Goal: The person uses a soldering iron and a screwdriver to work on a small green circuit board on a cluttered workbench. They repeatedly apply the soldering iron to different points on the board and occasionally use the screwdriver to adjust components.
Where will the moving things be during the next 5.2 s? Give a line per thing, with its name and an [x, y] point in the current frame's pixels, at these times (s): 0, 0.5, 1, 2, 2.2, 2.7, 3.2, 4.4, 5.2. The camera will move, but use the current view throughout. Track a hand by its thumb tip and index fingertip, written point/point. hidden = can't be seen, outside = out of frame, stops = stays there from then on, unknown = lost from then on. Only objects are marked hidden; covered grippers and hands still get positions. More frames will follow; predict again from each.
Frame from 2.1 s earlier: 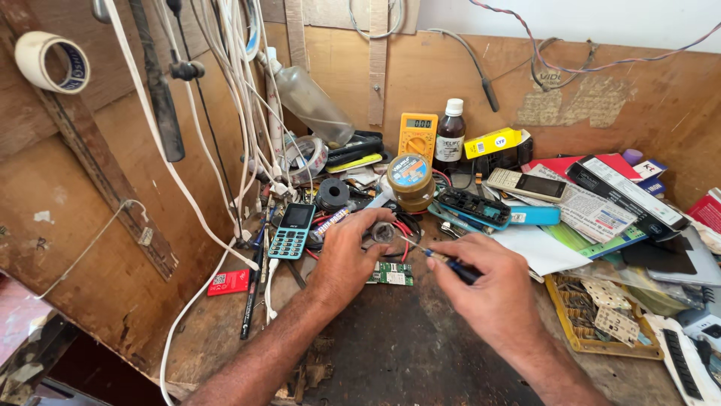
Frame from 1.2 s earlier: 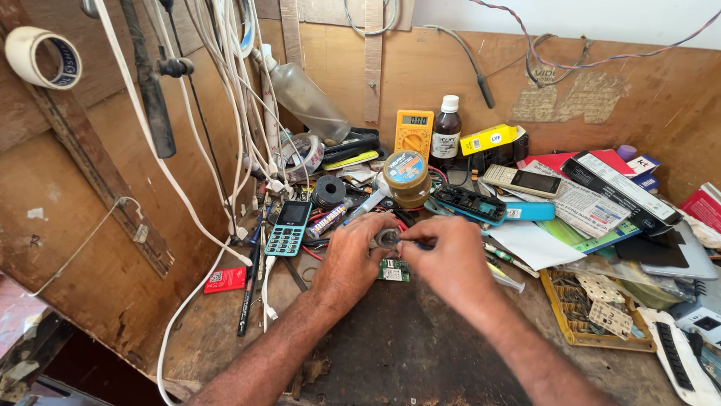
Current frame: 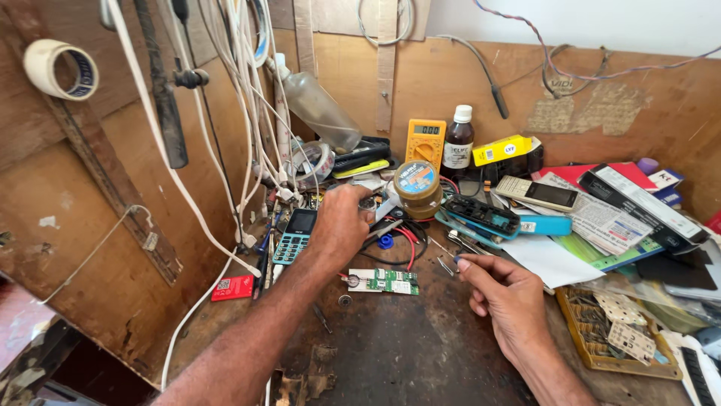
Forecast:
small screwdriver with dark blue handle: [455, 258] [447, 270] [456, 289] [448, 303] [443, 302] [433, 297] [433, 298] [472, 280] hidden
left hand: [369, 214]/[370, 194] [377, 213]/[379, 196] [403, 290]/[397, 265] [403, 296]/[392, 277] [404, 296]/[393, 276] [404, 296]/[393, 277] [405, 296]/[393, 278] [396, 297]/[398, 265] [395, 300]/[397, 265]
right hand: [463, 267]/[459, 260] [454, 264]/[452, 258] [453, 291]/[454, 280] [443, 310]/[439, 294] [442, 312]/[439, 296] [439, 319]/[434, 299] [442, 320]/[436, 301] [465, 279]/[478, 254] [433, 309]/[421, 281]

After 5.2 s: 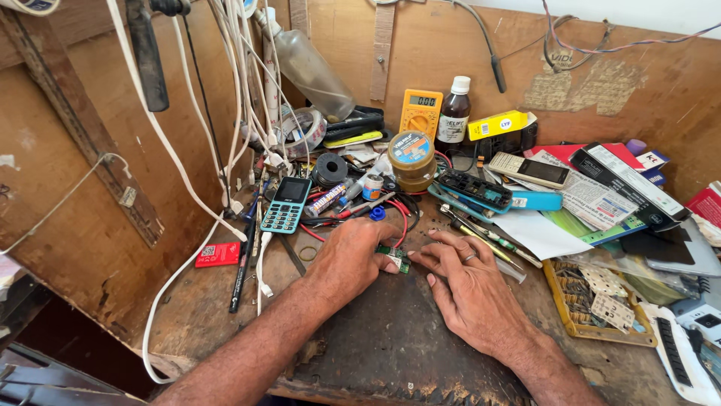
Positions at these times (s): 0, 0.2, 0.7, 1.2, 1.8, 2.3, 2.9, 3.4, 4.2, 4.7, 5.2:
left hand: [394, 270]/[397, 235] [393, 269]/[396, 237] [392, 266]/[397, 236] [392, 267]/[397, 238] [396, 267]/[400, 237] [400, 257]/[403, 224] [364, 201]/[362, 195] [339, 186]/[336, 184] [372, 166]/[366, 166] [364, 172]/[358, 172] [379, 186]/[368, 185]
right hand: [432, 280]/[420, 252] [430, 283]/[417, 256] [430, 281]/[421, 254] [435, 276]/[423, 251] [435, 281]/[423, 256] [464, 253]/[468, 228] [467, 257]/[478, 228] [467, 257]/[476, 232] [471, 252]/[479, 231] [468, 260]/[474, 241] [478, 258]/[484, 244]

